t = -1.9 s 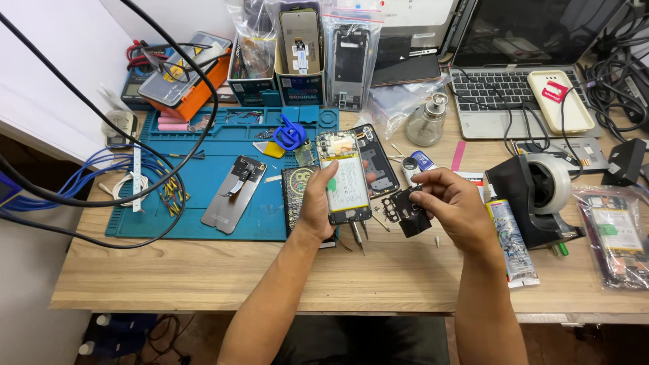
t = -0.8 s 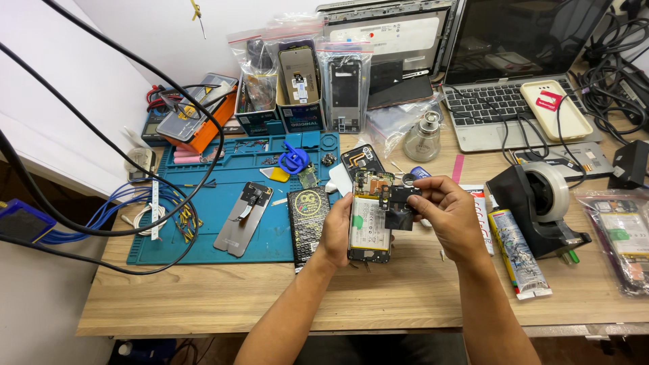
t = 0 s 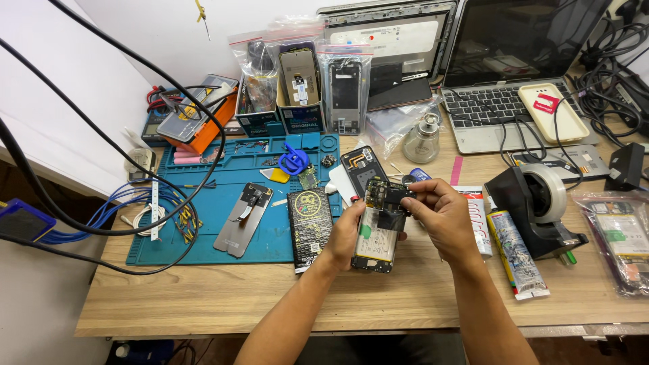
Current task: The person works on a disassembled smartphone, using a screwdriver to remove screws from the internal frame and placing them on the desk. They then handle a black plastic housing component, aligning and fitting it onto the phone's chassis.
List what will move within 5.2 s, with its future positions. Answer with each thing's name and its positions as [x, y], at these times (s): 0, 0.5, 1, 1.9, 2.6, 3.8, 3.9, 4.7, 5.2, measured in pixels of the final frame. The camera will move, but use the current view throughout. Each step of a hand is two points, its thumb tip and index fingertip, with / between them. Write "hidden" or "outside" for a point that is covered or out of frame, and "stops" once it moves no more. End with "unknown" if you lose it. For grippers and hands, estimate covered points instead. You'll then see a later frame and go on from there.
opened smartphone chassis with battery: [379, 227] [383, 231] [386, 234] [384, 237] [385, 240] [376, 232] [375, 233] stops
black plastic motherboard cover: [393, 204] [390, 205] [392, 206] [388, 209] [388, 212] [378, 204] [378, 204] [374, 206] [374, 208]
left hand: [373, 207]/[394, 198] [378, 208]/[401, 201] [386, 209]/[406, 206] [373, 205]/[390, 209] [374, 205]/[388, 216] [362, 196]/[375, 215] [360, 197]/[372, 214] [355, 198]/[372, 192] [355, 198]/[359, 216]
right hand: [404, 201]/[410, 187] [402, 201]/[409, 188] [400, 201]/[410, 192] [397, 201]/[407, 197] [396, 201]/[403, 195] [391, 214]/[395, 182] [390, 214]/[395, 183] [386, 215]/[391, 183] [387, 217]/[390, 185]

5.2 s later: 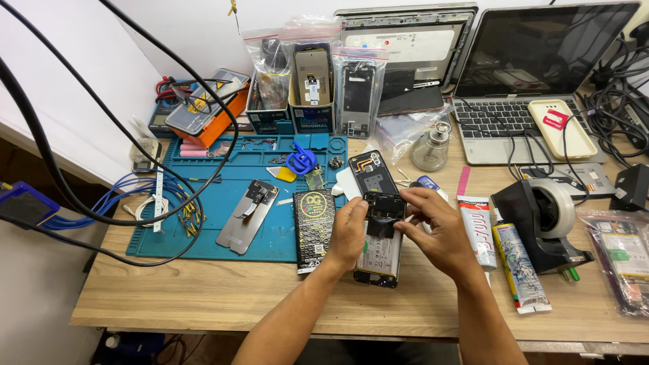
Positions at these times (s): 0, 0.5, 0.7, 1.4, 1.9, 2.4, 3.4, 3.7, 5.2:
opened smartphone chassis with battery: [380, 241] [385, 247] [386, 247] [387, 250] [382, 244] [381, 244] [382, 247] [382, 247] [379, 267]
black plastic motherboard cover: [384, 213] [391, 219] [391, 220] [393, 223] [385, 214] [384, 215] [426, 184] [427, 180] [393, 213]
left hand: [365, 201]/[368, 220] [376, 208]/[382, 228] [377, 208]/[382, 228] [378, 208]/[386, 230] [371, 201]/[385, 217] [361, 201]/[379, 213] [364, 209]/[374, 205] [369, 208]/[372, 201] [384, 244]/[399, 237]
right hand: [396, 223]/[401, 191] [403, 213]/[404, 198] [403, 212]/[402, 200] [401, 209]/[402, 205] [394, 217]/[399, 189] [396, 221]/[397, 194] [450, 186]/[435, 198] [442, 190]/[437, 196] [397, 218]/[394, 218]

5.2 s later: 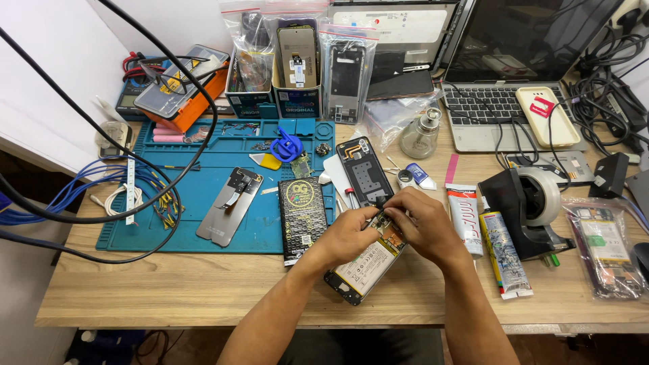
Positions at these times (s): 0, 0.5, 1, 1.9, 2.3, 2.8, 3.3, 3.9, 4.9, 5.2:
opened smartphone chassis with battery: [369, 258] [365, 250] [338, 218] [342, 221] [343, 220] [344, 221] [343, 217] [357, 233] [373, 233] [373, 229]
black plastic motherboard cover: [383, 203] [383, 210] [383, 217] [383, 218] [407, 202] [409, 196] [412, 199] [390, 208] [374, 201] [373, 197]
left hand: [374, 234]/[389, 227] [369, 229]/[384, 217] [335, 194]/[344, 180] [341, 196]/[350, 181] [339, 196]/[350, 182] [341, 198]/[350, 184] [335, 194]/[336, 166] [366, 198]/[373, 199] [354, 192]/[371, 186] [352, 195]/[366, 187]
right hand: [388, 208]/[385, 208] [408, 193]/[411, 194] [393, 237]/[381, 225] [394, 210]/[387, 195] [419, 196]/[413, 188] [425, 187]/[423, 173] [408, 198]/[416, 188] [392, 203]/[396, 195] [389, 197]/[386, 200] [383, 203]/[380, 206]

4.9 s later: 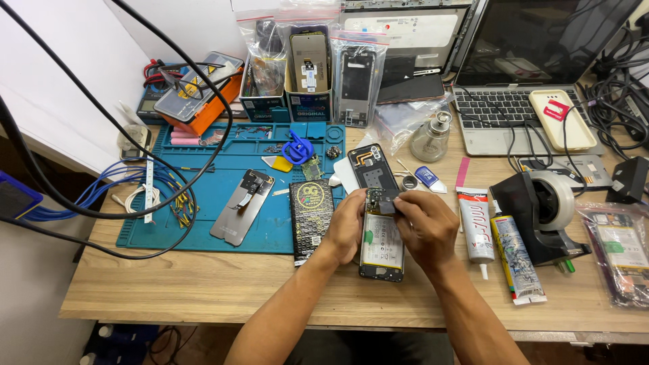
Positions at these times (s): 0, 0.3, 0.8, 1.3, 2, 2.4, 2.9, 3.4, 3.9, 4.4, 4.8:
opened smartphone chassis with battery: [382, 235] [382, 231] [379, 228] [388, 238] [389, 240] [387, 237] [384, 241] [381, 243] [379, 238] [377, 235] [361, 219]
black plastic motherboard cover: [382, 203] [382, 199] [378, 201] [391, 210] [394, 211] [391, 210] [385, 212] [382, 214] [379, 210] [376, 207] [353, 192]
left hand: [364, 195]/[380, 188] [361, 197]/[375, 189] [361, 192]/[374, 185] [372, 199]/[386, 192] [373, 200]/[388, 193] [372, 198]/[386, 190] [386, 204]/[385, 199] [385, 202]/[382, 200] [379, 199]/[377, 196] [377, 197]/[375, 194] [353, 185]/[351, 182]
right hand: [398, 199]/[395, 202] [392, 205]/[389, 208] [372, 221]/[380, 207] [395, 202]/[399, 181] [398, 201]/[403, 180] [401, 200]/[403, 181] [392, 204]/[398, 179] [396, 205]/[399, 179] [389, 211]/[394, 177] [406, 205]/[397, 176] [423, 190]/[415, 171]

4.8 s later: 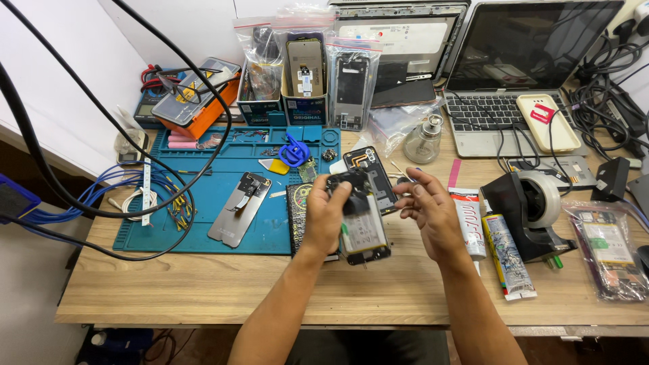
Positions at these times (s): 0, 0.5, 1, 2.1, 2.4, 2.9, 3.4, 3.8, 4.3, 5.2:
opened smartphone chassis with battery: [358, 217] [346, 204] [372, 275] [402, 313] [405, 305] [409, 296] stops
black plastic motherboard cover: [350, 191] [328, 184] [349, 259] [377, 311] [382, 304] [384, 296] stops
silver screwdriver with red cap: hidden [373, 260] [373, 260] [373, 260] [373, 260] [373, 260] [373, 260] [373, 260] [373, 260] [353, 226]
left hand: [350, 184]/[348, 181] [323, 180]/[319, 184] [341, 261]/[337, 258] [375, 319]/[366, 319] [375, 304]/[371, 301] [370, 300]/[362, 291] [348, 293]/[354, 276] [374, 320]/[376, 300] stops
right hand: [417, 188]/[409, 171] [372, 263]/[382, 232] [393, 315]/[387, 308] [410, 334]/[395, 326] [425, 327]/[392, 312] [424, 319]/[394, 300] [424, 313]/[391, 294] [425, 318]/[391, 297] [420, 320]/[388, 296] [360, 221]/[364, 204]

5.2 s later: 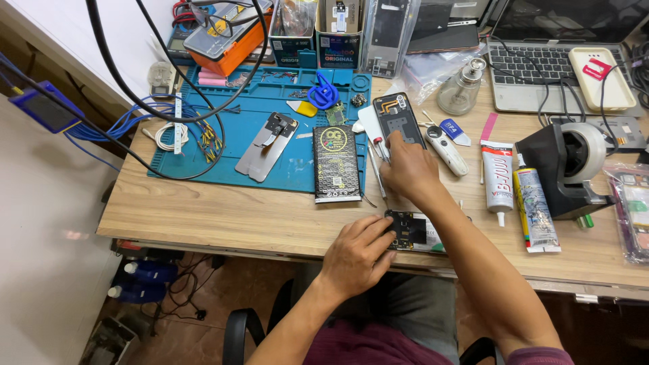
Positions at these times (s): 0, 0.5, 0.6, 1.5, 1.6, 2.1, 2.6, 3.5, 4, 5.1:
silver screwdriver with red cap: [383, 152] [447, 155] [454, 159] [454, 163] [454, 167] [447, 190] [447, 196] [454, 207] [431, 219] [416, 220]
left hand: [395, 251]/[396, 234] [397, 248]/[395, 230] [397, 249]/[395, 233] [391, 235]/[388, 218] [382, 215]/[382, 206] [398, 193]/[402, 193] [396, 195]/[397, 201] [386, 213]/[391, 208] [398, 234]/[399, 221] [396, 235]/[396, 225]
right hand: [386, 164]/[391, 148] [441, 158]/[445, 150] [446, 159]/[452, 156] [449, 164]/[472, 152] [453, 166]/[474, 157] [443, 191]/[468, 177] [441, 198]/[469, 184] [447, 210]/[474, 193] [432, 224]/[438, 206] [416, 226]/[432, 217]

